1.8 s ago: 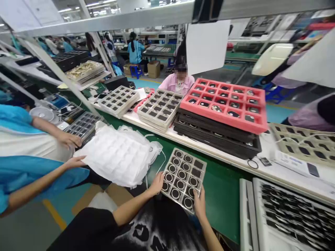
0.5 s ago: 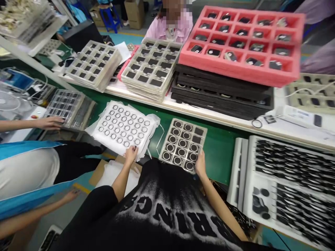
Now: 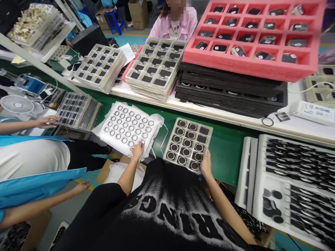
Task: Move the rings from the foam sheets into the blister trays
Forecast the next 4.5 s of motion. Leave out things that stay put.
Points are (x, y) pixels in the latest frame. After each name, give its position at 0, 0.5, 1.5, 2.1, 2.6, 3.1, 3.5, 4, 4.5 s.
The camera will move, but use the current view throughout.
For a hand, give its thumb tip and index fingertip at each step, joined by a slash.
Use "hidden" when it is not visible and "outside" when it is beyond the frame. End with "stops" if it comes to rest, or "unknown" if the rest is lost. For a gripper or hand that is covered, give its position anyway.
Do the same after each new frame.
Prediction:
clear blister tray with black pads: (156, 63) (156, 63) (156, 63) (156, 63) (156, 63) (156, 63) (150, 59) (150, 56) (153, 39)
metal ring: (140, 144) (178, 134) (208, 128) (204, 129) stops
metal ring: (131, 144) (178, 136) (202, 138) stops
left hand: (143, 145)/(143, 146) (179, 135)/(178, 136) (206, 131)/(209, 128) (191, 138)/(189, 129) (157, 117)/(153, 111) (166, 87)/(160, 88) (162, 76)/(158, 80) (159, 67)/(156, 73) (147, 34)/(145, 49)
right hand: (207, 152)/(206, 148) (206, 151)/(204, 145) (206, 150)/(204, 144) (206, 152)/(205, 147) (205, 152)/(206, 148) (204, 151)/(203, 146) (194, 135)/(197, 126) (163, 66)/(161, 74) (158, 74)/(161, 78)

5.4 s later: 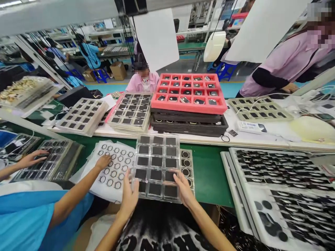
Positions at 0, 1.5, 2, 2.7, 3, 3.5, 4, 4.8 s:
clear blister tray with black pads: (156, 167) (176, 171) stops
metal ring: hidden (123, 179) (128, 171) (133, 169) (164, 151) stops
metal ring: hidden (133, 174) (136, 165) (152, 160) (175, 152) stops
metal ring: hidden hidden (128, 171) (133, 169) (163, 153) (166, 160) stops
metal ring: hidden hidden (136, 165) (152, 160) (176, 154) (176, 160) stops
left hand: (136, 179)/(131, 169) (127, 159)/(129, 160) (129, 155)/(131, 156) (134, 161)/(134, 164) (166, 154)/(165, 156) (168, 161)/(166, 162) (126, 183)/(126, 182) (132, 164)/(130, 165)
right hand: (174, 173)/(171, 169) (133, 179)/(135, 177) (136, 168)/(136, 167) (152, 162)/(152, 162) (176, 153)/(175, 154) (178, 163)/(177, 163) (143, 168)/(143, 167) (137, 158)/(137, 158)

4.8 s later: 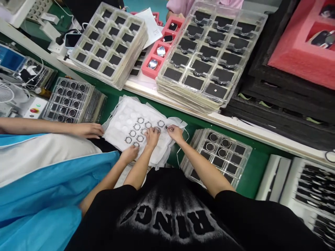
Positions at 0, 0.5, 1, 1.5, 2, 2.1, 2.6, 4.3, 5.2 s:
metal ring: (157, 130) (157, 135) (198, 152) (208, 155) stops
metal ring: (169, 128) (160, 125) (215, 158) (219, 161) stops
metal ring: (148, 125) (154, 136) (194, 151) (204, 156) (201, 164) stops
metal ring: (161, 123) (160, 125) (215, 158) (221, 164) (216, 172) hidden hidden (213, 170) (213, 170)
metal rings: hidden hidden hidden hidden hidden hidden (141, 140) (177, 145) (212, 181)
metal ring: hidden hidden hidden hidden hidden hidden (145, 132) (222, 183) (231, 192)
left hand: (160, 133)/(157, 132) (158, 137)/(156, 137) (197, 155)/(193, 156) (208, 159)/(204, 159) (201, 168)/(199, 167) (186, 159)/(186, 157) (144, 144)/(143, 143) (183, 155)/(180, 154) (215, 182)/(208, 180)
right hand: (168, 129)/(167, 128) (160, 126)/(159, 128) (215, 163)/(208, 159) (224, 170)/(217, 167) (216, 178)/(210, 173) (209, 175)/(204, 170) (146, 137)/(146, 136) (223, 189)/(218, 186) (234, 198)/(226, 195)

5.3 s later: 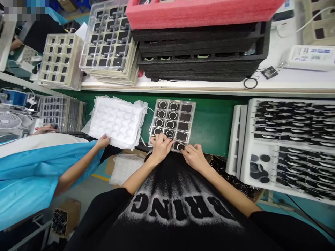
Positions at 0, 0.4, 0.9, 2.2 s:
metal rings: (170, 139) (183, 136) (186, 126) (184, 134)
left hand: (173, 141)/(170, 142) (187, 140)/(183, 142) (189, 130)/(186, 128) (162, 151)/(161, 145)
right hand: (183, 151)/(181, 151) (181, 151)/(181, 150) (185, 151)/(181, 148) (168, 155)/(165, 151)

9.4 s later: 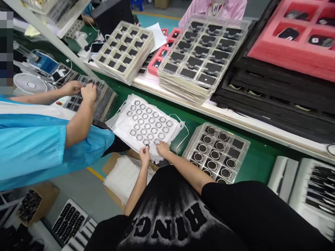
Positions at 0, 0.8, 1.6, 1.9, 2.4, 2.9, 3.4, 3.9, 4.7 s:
clear blister tray with black pads: (204, 52) (204, 52) (204, 52) (204, 52) (202, 28) (185, 146) (216, 152) (217, 156) (219, 157)
metal ring: (146, 146) (236, 149) (248, 154) (251, 156) (257, 159) (264, 163) hidden hidden hidden
metal ring: (158, 142) (266, 149) (253, 146) (256, 147) (263, 150) (272, 153) hidden hidden hidden
left hand: (147, 147)/(147, 148) (234, 154)/(233, 153) (240, 157)/(243, 149) (223, 89)/(216, 77) (195, 56)/(196, 53) (161, 165)/(154, 151) (200, 145)/(197, 136) (197, 145)/(194, 136) (152, 138)/(152, 138)
right hand: (158, 147)/(157, 146) (253, 150)/(248, 150) (244, 148)/(238, 141) (227, 125)/(221, 112) (219, 99)/(213, 89) (217, 163)/(211, 150) (236, 169)/(244, 160) (234, 169)/(251, 162) (161, 140)/(160, 140)

